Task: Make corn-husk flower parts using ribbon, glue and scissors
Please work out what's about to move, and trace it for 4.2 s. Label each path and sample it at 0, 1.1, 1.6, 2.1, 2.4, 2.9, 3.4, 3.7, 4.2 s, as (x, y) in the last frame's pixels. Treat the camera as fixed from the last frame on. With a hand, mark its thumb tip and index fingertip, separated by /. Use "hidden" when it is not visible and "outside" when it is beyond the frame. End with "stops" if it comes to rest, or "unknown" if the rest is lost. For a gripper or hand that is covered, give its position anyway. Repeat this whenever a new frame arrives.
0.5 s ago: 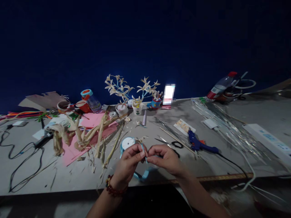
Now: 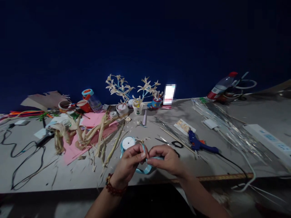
corn-husk flower on a wire stem: (143, 145) (141, 148) (137, 158) (133, 168) (129, 180) (123, 179) (128, 172) (128, 174) (126, 176)
light blue ribbon: (147, 170) (153, 162) (158, 167) (147, 157) (146, 173) (136, 184) (138, 183) (140, 183) (138, 187)
blue hot glue gun: (198, 144) (198, 144) (198, 144) (198, 144) (198, 144) (198, 144) (198, 144) (199, 140) (215, 134)
left hand: (147, 152)/(146, 157) (147, 158)/(145, 159) (145, 162)/(144, 162) (140, 167)/(143, 167) (137, 172)/(140, 170) (136, 169)/(138, 172) (138, 167)/(140, 169) (141, 168)/(142, 171) (138, 170)/(140, 172)
right hand: (145, 162)/(150, 163) (150, 162)/(151, 165) (150, 165)/(150, 168) (152, 171)/(148, 171) (157, 185)/(151, 179) (182, 170)/(177, 167) (207, 151)/(198, 140) (204, 146)/(197, 138) (212, 134)/(205, 138)

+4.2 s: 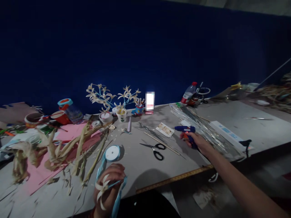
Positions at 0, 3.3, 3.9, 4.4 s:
corn-husk flower on a wire stem: (105, 187) (110, 178) stops
blue hot glue gun: (186, 131) (159, 186) stops
left hand: (119, 178)/(121, 180) (122, 172)/(121, 176) stops
right hand: (184, 132)/(180, 137) (149, 193)/(157, 195) (149, 191)/(156, 194) (149, 192)/(155, 192)

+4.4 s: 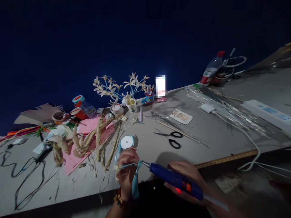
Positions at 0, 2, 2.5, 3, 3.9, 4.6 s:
corn-husk flower on a wire stem: (124, 167) (127, 158) hidden hidden (128, 166) (130, 167)
light blue ribbon: (135, 183) (140, 178) (139, 185) (139, 186) (138, 183) (144, 173)
blue hot glue gun: (177, 180) (202, 132) stops
left hand: (134, 162)/(135, 163) (137, 154)/(137, 155) unknown
right hand: (167, 182)/(174, 183) (150, 167)/(146, 171) (150, 174)/(141, 176) (147, 175)/(145, 178) (144, 174)/(142, 175) (150, 174)/(150, 178)

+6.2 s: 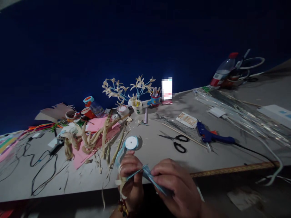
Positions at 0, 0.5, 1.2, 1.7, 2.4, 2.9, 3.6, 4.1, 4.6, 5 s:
corn-husk flower on a wire stem: (127, 179) (127, 178) (133, 171) (133, 173) (134, 167) (135, 159) (138, 160) (136, 165) (135, 187) (134, 197)
light blue ribbon: (154, 180) (160, 180) (156, 169) (153, 170) (155, 195) (148, 171) (152, 174) (153, 180) (156, 186) (156, 196)
left hand: (138, 169)/(138, 171) (145, 173)/(143, 178) (144, 179)/(144, 179) (148, 180)/(144, 181) (149, 171)/(145, 172) (145, 162)/(143, 163) (148, 163)/(145, 163) (150, 168)/(149, 169) (149, 179)/(151, 182) (149, 191)/(156, 190)
right hand: (159, 182)/(154, 184) (162, 180)/(160, 182) (152, 170)/(159, 169) (149, 174)/(155, 169) (150, 177)/(149, 175) (155, 167)/(153, 158) (160, 170)/(154, 172) (164, 175)/(157, 177) (165, 181)/(159, 182) (166, 188)/(161, 189)

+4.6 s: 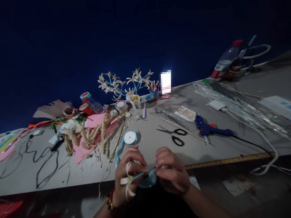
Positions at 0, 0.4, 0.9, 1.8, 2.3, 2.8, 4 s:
corn-husk flower on a wire stem: (131, 180) (130, 190) (130, 193) (132, 188) (132, 187) (134, 189) (136, 177)
light blue ribbon: (151, 179) (151, 188) (149, 188) (152, 187) (151, 188) (152, 187) (154, 183)
left hand: (146, 173)/(147, 175) (144, 183)/(152, 182) (141, 185)/(153, 186) (144, 181)/(152, 183) (146, 180)/(152, 185) (142, 184)/(152, 184) (149, 174)/(149, 173)
right hand: (160, 174)/(155, 175) (162, 181)/(156, 182) (157, 180)/(155, 174) (154, 181)/(150, 175) (153, 182)/(151, 177) (152, 182)/(153, 179) (151, 175)/(155, 173)

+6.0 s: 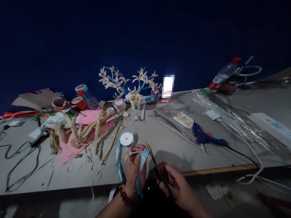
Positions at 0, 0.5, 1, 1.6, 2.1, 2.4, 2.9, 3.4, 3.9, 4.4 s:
corn-husk flower on a wire stem: hidden (134, 154) (134, 152) (136, 155) (140, 152) (147, 158) (151, 164) (153, 162) (152, 164) (147, 164)
light blue ribbon: hidden (145, 163) (146, 164) (148, 170) (146, 168) (151, 179) (156, 191) (155, 186) (157, 180) (153, 174)
black-handled scissors: (156, 167) (158, 166) (172, 155) (173, 149) (175, 174) (179, 158) (167, 161) (166, 161) (162, 164) (176, 198)
right hand: (159, 181)/(159, 179) (157, 177)/(161, 179) (169, 159)/(175, 164) (178, 154)/(181, 154) (179, 177)/(181, 184) (171, 172)/(174, 167) (163, 180)/(166, 167) (161, 176)/(167, 166) (157, 173)/(164, 168) (181, 216)/(192, 213)

